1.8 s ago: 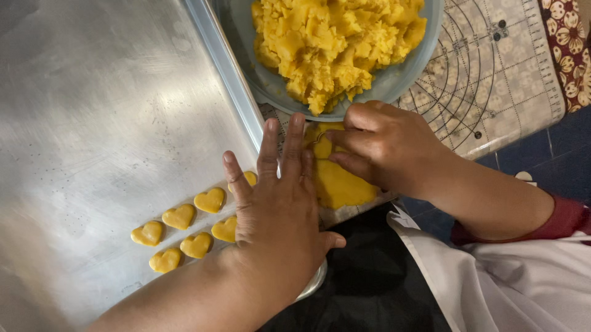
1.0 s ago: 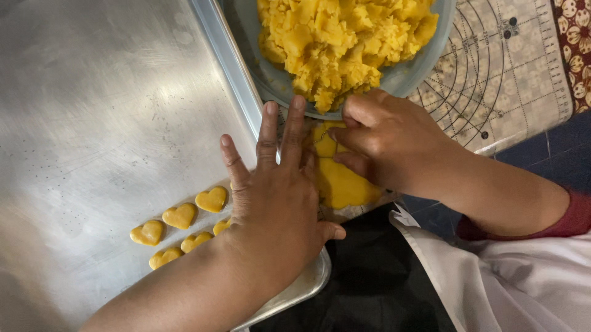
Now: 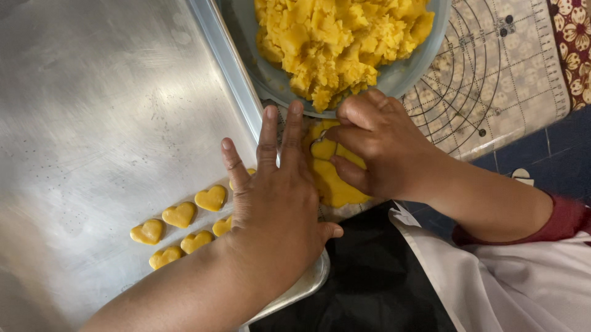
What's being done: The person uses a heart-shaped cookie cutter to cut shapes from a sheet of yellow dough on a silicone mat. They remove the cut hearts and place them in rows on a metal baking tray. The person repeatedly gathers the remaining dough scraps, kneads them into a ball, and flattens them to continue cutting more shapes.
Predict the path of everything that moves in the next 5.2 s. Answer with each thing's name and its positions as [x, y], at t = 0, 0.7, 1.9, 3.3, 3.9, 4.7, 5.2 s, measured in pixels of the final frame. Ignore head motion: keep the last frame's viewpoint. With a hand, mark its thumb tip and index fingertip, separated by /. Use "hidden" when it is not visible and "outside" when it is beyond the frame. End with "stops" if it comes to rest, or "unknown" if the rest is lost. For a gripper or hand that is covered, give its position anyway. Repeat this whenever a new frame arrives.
metal heart-shaped cookie cutter: [323, 147] [323, 151] [358, 152] [370, 160] [359, 158] [357, 157] [351, 154]
yellow dough heart: hidden [324, 151] [351, 151] [361, 160] [351, 159] [348, 158] [343, 155]
left hand: [338, 232]/[299, 142] [339, 226]/[303, 136] [365, 160]/[360, 155] [387, 167]/[388, 144] [368, 160]/[375, 142] [365, 153]/[371, 137] [357, 147]/[360, 129]
right hand: [331, 157]/[326, 137] [340, 150]/[330, 141] [357, 166]/[366, 136] [351, 179]/[370, 143] [351, 194]/[363, 140] [344, 186]/[366, 141] [341, 173]/[362, 143]

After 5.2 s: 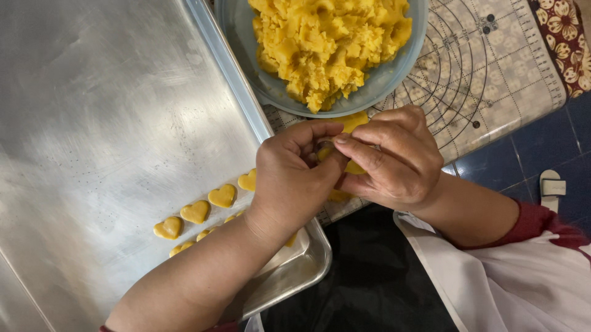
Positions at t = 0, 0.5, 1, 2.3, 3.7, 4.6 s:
metal heart-shaped cookie cutter: [328, 148] [326, 144] [329, 139] hidden [391, 113] [391, 113]
yellow dough heart: [326, 152] [323, 147] [328, 140] [357, 146] [282, 199] [203, 289]
left hand: [340, 146]/[343, 130] [337, 144]/[342, 123] [332, 143]/[342, 118] [362, 161]/[355, 136] [290, 231]/[270, 191] [204, 304]/[193, 280]
right hand: [324, 167]/[339, 140] [322, 157]/[335, 138] [331, 148]/[338, 134] [383, 163]/[370, 123] [290, 222]/[279, 188] [237, 271]/[214, 243]

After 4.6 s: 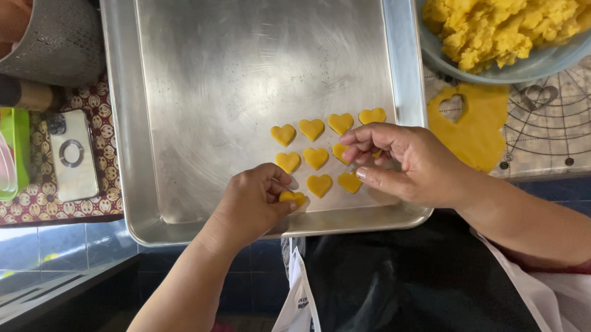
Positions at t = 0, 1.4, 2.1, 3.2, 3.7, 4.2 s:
metal heart-shaped cookie cutter: [539, 97] [539, 97] [539, 97] [544, 97] [549, 99] [497, 109]
left hand: [296, 207]/[291, 184] [301, 206]/[276, 194] [303, 200]/[278, 192] [472, 213]/[461, 133] [464, 219]/[457, 133] [471, 218]/[465, 132]
right hand: [356, 175]/[342, 146] [346, 180]/[337, 158] [357, 180]/[352, 155] [536, 111]/[553, 90] [532, 108]/[558, 81] [481, 120]/[502, 88]

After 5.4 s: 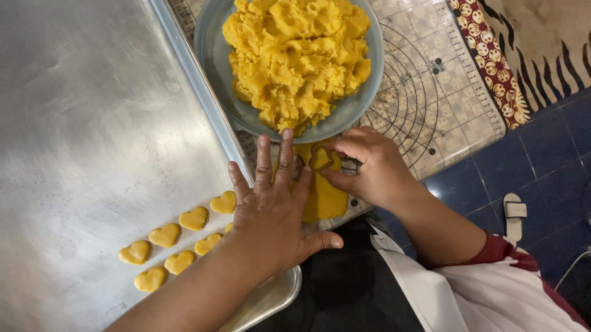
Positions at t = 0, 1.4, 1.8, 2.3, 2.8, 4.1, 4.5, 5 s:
metal heart-shaped cookie cutter: [322, 158] [326, 157] [328, 156] [324, 157] [318, 158] [320, 160] [323, 166] [315, 185]
yellow dough heart: hidden hidden hidden hidden [318, 160] hidden [325, 165] [315, 184]
left hand: [348, 239]/[311, 162] [317, 165]/[304, 182] [315, 161]/[299, 178] [322, 162]/[306, 177] [291, 176]/[290, 182] [319, 232]/[314, 182] [316, 207]/[314, 182] [315, 189]/[326, 168]
right hand: [321, 169]/[324, 149] [326, 164]/[322, 149] [324, 165]/[326, 151] [322, 164]/[323, 157] [327, 162]/[320, 150] [324, 160]/[333, 157] [329, 169]/[332, 155] [324, 202]/[328, 168]

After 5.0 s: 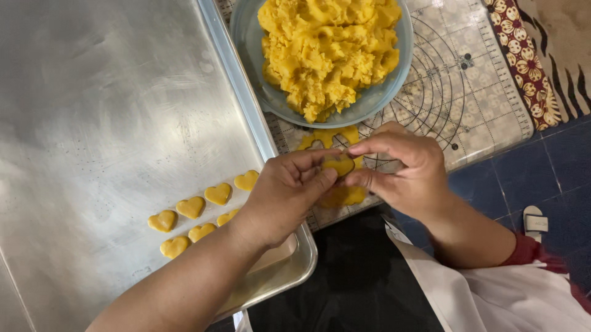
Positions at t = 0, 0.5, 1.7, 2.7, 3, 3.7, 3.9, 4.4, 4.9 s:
metal heart-shaped cookie cutter: [339, 166] [333, 171] [321, 172] [397, 129] stops
yellow dough heart: [338, 167] [329, 170] [318, 169] [339, 172] [349, 178] [341, 175] [340, 174] [340, 186] [337, 190]
left hand: [337, 171]/[349, 153] [344, 173]/[347, 155] [329, 172]/[338, 160] [336, 175]/[336, 157] [345, 188]/[343, 170] [343, 187]/[337, 161] [348, 186]/[343, 161] [346, 196]/[340, 150] [350, 199]/[345, 156]
right hand: [345, 183]/[352, 151] [328, 180]/[340, 151] [321, 187]/[329, 160] [391, 141]/[401, 112] [368, 185]/[359, 152] [373, 177]/[363, 158] [369, 183]/[355, 164] [356, 201]/[351, 164] [344, 211]/[337, 183]

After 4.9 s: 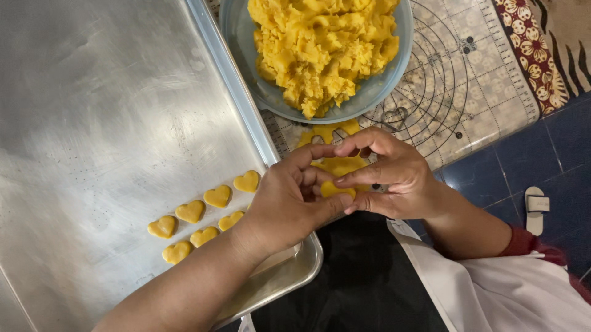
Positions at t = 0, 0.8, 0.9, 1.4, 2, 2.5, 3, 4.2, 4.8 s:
yellow dough heart: [338, 190] [329, 184] [329, 183] [338, 191] [340, 172] [315, 184] [179, 266] [125, 237] [133, 235]
left hand: [353, 199]/[345, 153] [346, 190]/[337, 153] [346, 189]/[337, 154] [349, 204]/[344, 153] [345, 197]/[329, 134] [317, 192]/[307, 151] [176, 270]/[170, 247] [130, 245]/[127, 231] [148, 253]/[126, 223]
right hand: [346, 211]/[338, 182] [357, 209]/[347, 180] [354, 208]/[346, 178] [352, 203]/[344, 176] [356, 185]/[344, 155] [319, 195]/[319, 179] [245, 256]/[229, 239] [206, 246]/[194, 231] [208, 249]/[194, 232]

